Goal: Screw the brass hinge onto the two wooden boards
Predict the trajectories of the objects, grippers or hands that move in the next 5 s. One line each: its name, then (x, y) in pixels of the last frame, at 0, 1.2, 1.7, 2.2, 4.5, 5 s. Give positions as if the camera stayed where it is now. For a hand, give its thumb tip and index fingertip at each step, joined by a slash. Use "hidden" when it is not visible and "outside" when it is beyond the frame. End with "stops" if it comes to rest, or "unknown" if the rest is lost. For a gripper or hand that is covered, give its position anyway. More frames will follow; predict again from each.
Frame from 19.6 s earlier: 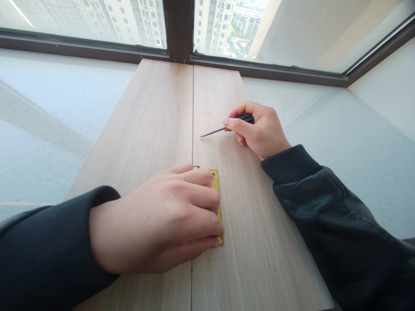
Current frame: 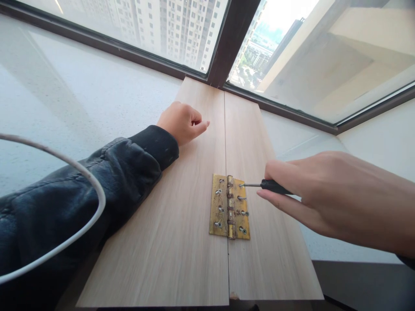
black-handled screwdriver: (267, 185) hidden hidden (314, 194) (278, 155) (298, 163)
light wooden board: (182, 180) (182, 180) (182, 180) (182, 180) (182, 180) (325, 222)
left hand: (206, 123)/(193, 134) (207, 123)/(195, 134) (207, 124)/(195, 135) (206, 125)/(197, 132) (168, 155)/(166, 137) (401, 176)/(397, 163)

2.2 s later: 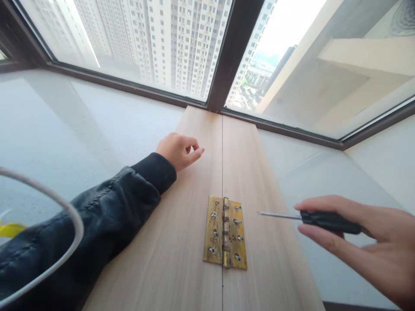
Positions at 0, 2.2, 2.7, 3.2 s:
black-handled screwdriver: (310, 219) (276, 175) (297, 183) (313, 195)
light wooden board: (180, 207) (180, 207) (313, 251) (317, 237)
left hand: (202, 151)/(194, 156) (167, 179)/(166, 162) (369, 205)/(369, 191) outside/(370, 265)
right hand: (299, 217)/(303, 202) (283, 172)/(277, 171) (298, 171)/(289, 170) (319, 182)/(309, 179)

